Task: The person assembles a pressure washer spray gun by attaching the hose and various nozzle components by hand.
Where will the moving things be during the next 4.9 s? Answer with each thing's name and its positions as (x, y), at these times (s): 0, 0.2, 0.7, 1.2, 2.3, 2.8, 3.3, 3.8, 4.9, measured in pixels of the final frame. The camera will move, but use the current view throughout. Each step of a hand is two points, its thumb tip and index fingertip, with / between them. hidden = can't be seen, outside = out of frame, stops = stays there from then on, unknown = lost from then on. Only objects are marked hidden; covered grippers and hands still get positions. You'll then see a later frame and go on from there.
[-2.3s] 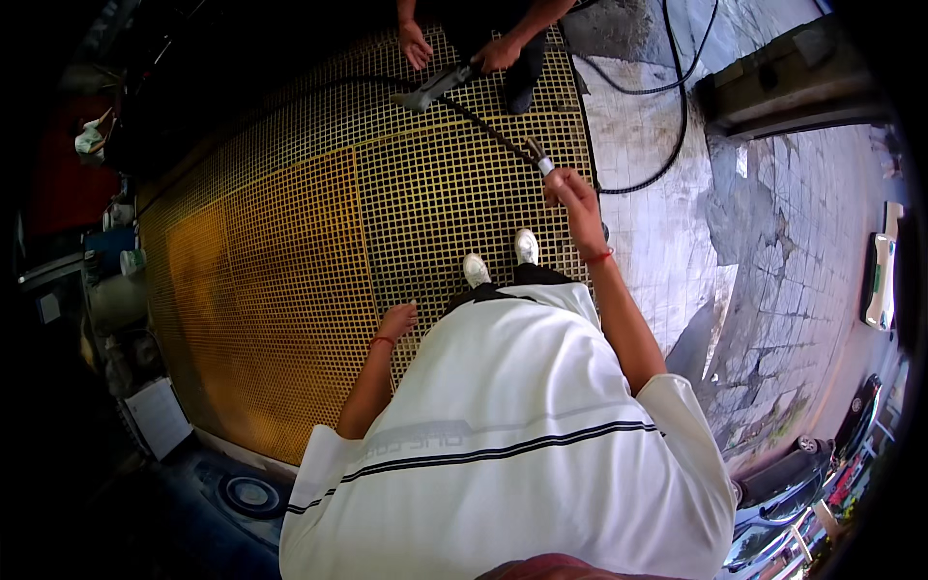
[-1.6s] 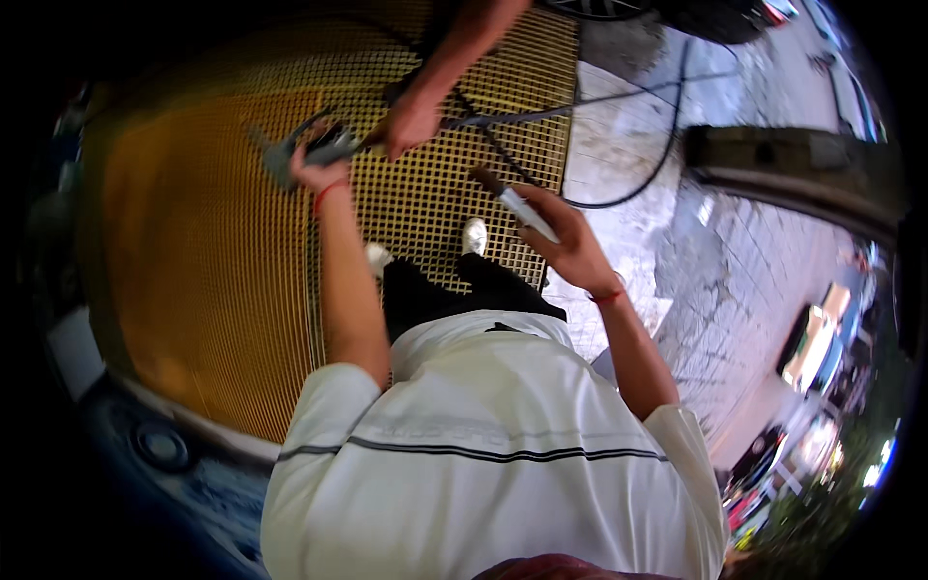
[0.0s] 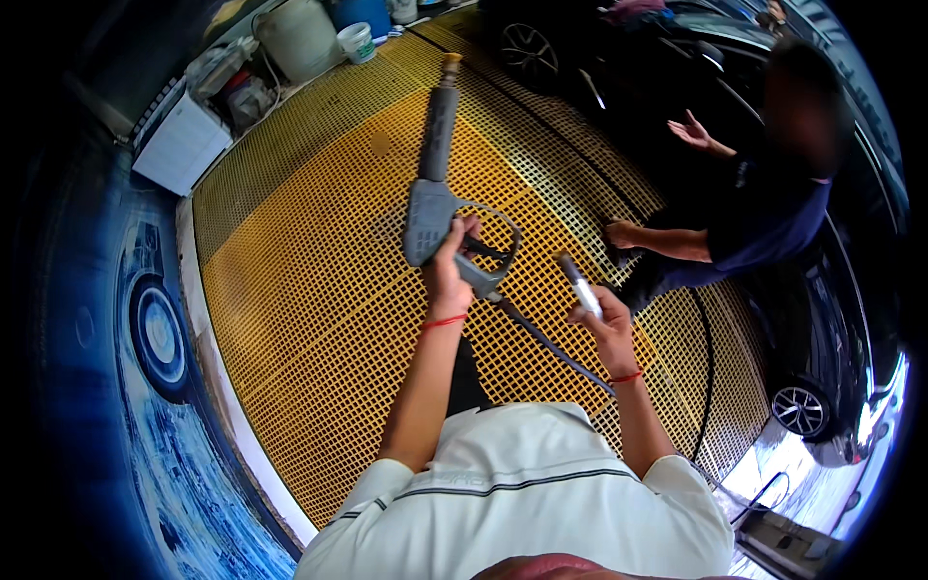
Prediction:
grey pressure washer spray gun: (432, 217) (377, 145) (309, 61) (314, 82) (321, 23) (306, 49) (307, 53) (308, 53) (308, 75)
black pressure hose: (554, 348) (418, 207) (316, 31) (329, 43) (310, 29) (293, 59) (291, 66) (291, 66) (287, 82)
small white-handled brush: (581, 289) (542, 213) (434, 161) (361, 27) (332, 24) (315, 50) (311, 56) (313, 55) (317, 100)
left hand: (453, 229)/(457, 225) (395, 144)/(401, 146) (320, 57)/(328, 61) (300, 84)/(323, 82) (322, 35)/(322, 30) (302, 60)/(301, 55) (299, 64)/(298, 60) (300, 63)/(298, 60) (296, 94)/(294, 94)
right hand: (579, 321)/(578, 302) (528, 227)/(526, 219) (424, 159)/(427, 164) (338, 27)/(343, 31) (325, 12)/(325, 19) (313, 33)/(310, 46) (311, 39)/(306, 51) (312, 38)/(309, 51) (309, 100)/(310, 103)

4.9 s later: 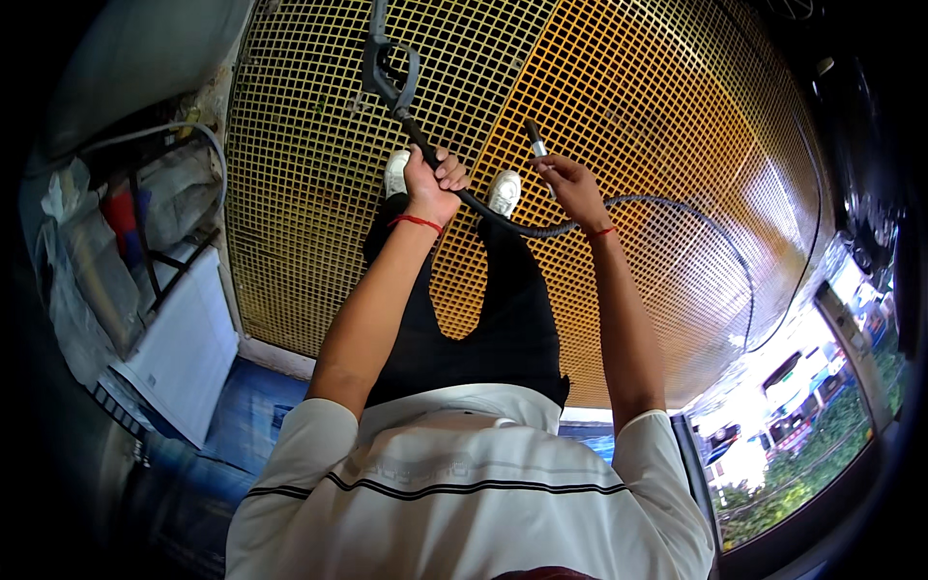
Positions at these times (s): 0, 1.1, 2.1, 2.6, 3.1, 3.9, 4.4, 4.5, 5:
grey pressure washer spray gun: (380, 64) (395, 87) (344, 147) (340, 147) (350, 164) (383, 109) (341, 123) (326, 135) (344, 125)
black pressure hose: (544, 232) (449, 196) (404, 182) (448, 192) (436, 230) (475, 205) (445, 207) (441, 207) (441, 219)
small white-handled brush: (538, 144) (458, 123) stops
left hand: (415, 141)/(438, 159) (407, 136)/(403, 149) (355, 128)/(322, 116) (353, 146)/(335, 110) (358, 177)/(349, 129) (390, 99)/(377, 84) (285, 131)/(293, 100) (269, 145)/(275, 137) (284, 116)/(299, 102)
right hand: (540, 167)/(532, 164) (472, 139)/(461, 130) (397, 191)/(413, 203) (438, 209)/(457, 220) (404, 212)/(408, 212) (421, 144)/(430, 148) (398, 165)/(403, 169) (387, 170)/(396, 173) (371, 174)/(378, 178)

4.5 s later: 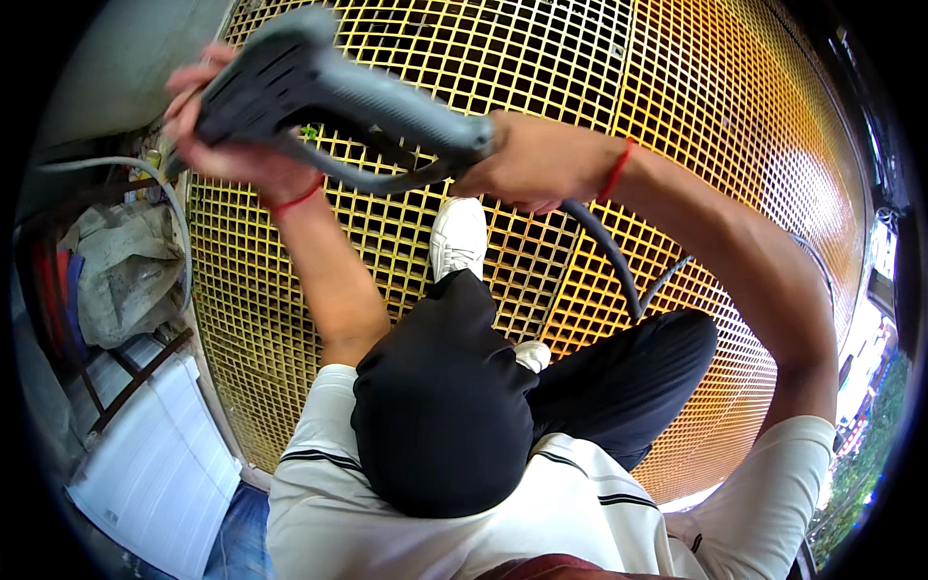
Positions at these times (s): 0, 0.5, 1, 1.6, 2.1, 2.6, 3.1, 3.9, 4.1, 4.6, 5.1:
grey pressure washer spray gun: (297, 78) (349, 5) (395, 54) (285, 120) (339, 112) (339, 114) (221, 29) (263, 95) (393, 36) (309, 58) (271, 145)
black pressure hose: (624, 275) (598, 308) (570, 330) (599, 329) (612, 305) (512, 273) (730, 219) (603, 229) (534, 263) (660, 227) (575, 219)
right hand: (464, 188)/(490, 196) (421, 201)/(439, 215) (440, 209)/(448, 231) (423, 303)/(441, 312) (452, 187)/(471, 196) (388, 205)/(395, 216) (467, 279)/(443, 262) (361, 180)/(369, 178) (414, 152)/(416, 161) (424, 193)/(427, 202) (394, 194)/(399, 196)

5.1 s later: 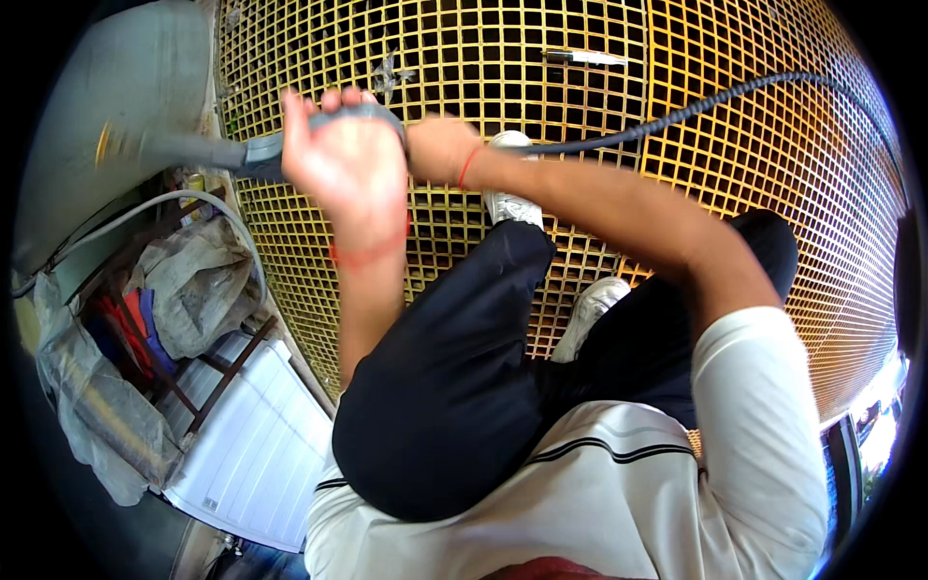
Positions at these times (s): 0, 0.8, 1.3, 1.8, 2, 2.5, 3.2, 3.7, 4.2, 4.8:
grey pressure washer spray gun: (268, 154) (283, 116) (295, 128) (363, 65) (328, 122) (334, 76) (345, 93) (382, 89) (386, 92) (396, 93)
black pressure hose: (624, 138) (677, 157) (635, 154) (667, 178) (663, 176) (599, 170) (622, 161) (613, 162) (668, 135) (602, 172)
small white-handled brush: (584, 57) (584, 57) (584, 57) (584, 57) (584, 57) (584, 57) (536, 66) (450, 125) (459, 126) (465, 116)
left hand: (294, 90)/(324, 94) (306, 117)/(342, 81) (292, 132)/(322, 152) (344, 88)/(379, 78) (331, 157)/(371, 127) (353, 66)/(374, 62) (361, 76)/(381, 70) (361, 65)/(381, 58) stops
right hand: (416, 153)/(424, 153) (441, 187)/(466, 191) (433, 143)/(442, 143) (455, 150)/(469, 152) (446, 176)/(463, 178) (484, 91)/(504, 74) (568, 70)/(558, 52) (511, 120)/(484, 105) (490, 75)/(489, 114) (483, 68)/(488, 106)

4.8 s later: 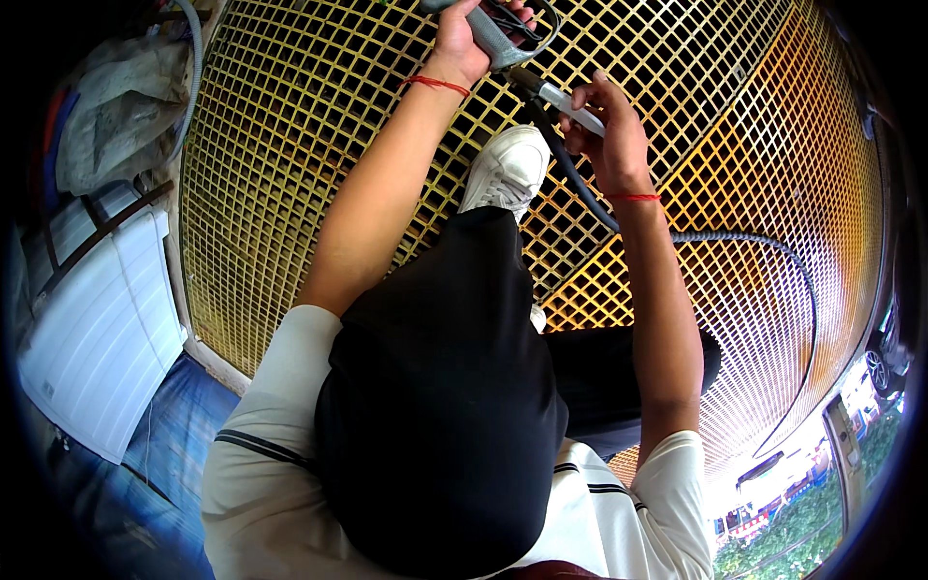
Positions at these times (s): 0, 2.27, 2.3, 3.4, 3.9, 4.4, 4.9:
grey pressure washer spray gun: (484, 26) outside outside outside (596, 37) (571, 64) (560, 15)
black pressure hose: (609, 223) (720, 338) (736, 344) (689, 303) (695, 328) (697, 337) (716, 269)
small white-handled brush: (558, 99) (671, 155) stops
left hand: outside outside outside (523, 98)/outside (701, 57)/(627, 17) (704, 99)/(631, 51) (651, 102)/(594, 15)
right hand: (600, 75)/(575, 105) (634, 184)/(636, 222) (658, 205)/(661, 242) (624, 127)/(640, 158) (638, 171)/(650, 195) (621, 205)/(640, 223) (532, 148)/(536, 155)

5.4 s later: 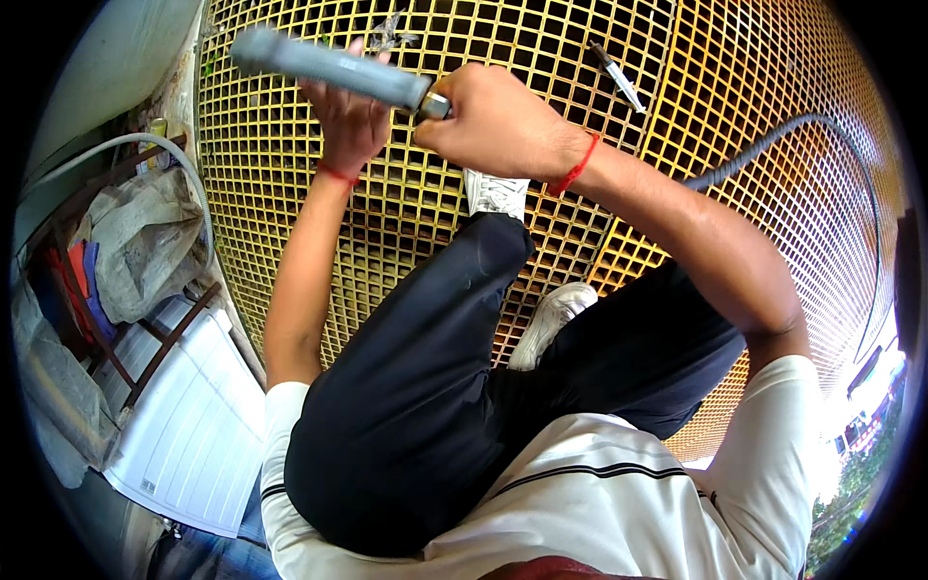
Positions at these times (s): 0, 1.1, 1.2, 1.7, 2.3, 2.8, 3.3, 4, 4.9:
grey pressure washer spray gun: (312, 61) (665, 46) (678, 11) (682, 31) outside outside outside (700, 19) (704, 29)
black pressure hose: (718, 175) (688, 249) (683, 247) (672, 245) (667, 244) (673, 271) (694, 261) (658, 250) (630, 254)
left hand: (385, 94)/(384, 67) (706, 50)/outside (672, 99)/(637, 6) (675, 121)/(645, 131) (652, 92)/(640, 102) (675, 133)/(648, 138) (667, 102)/(649, 116) (611, 110)/(599, 121) (613, 114)/(609, 121)

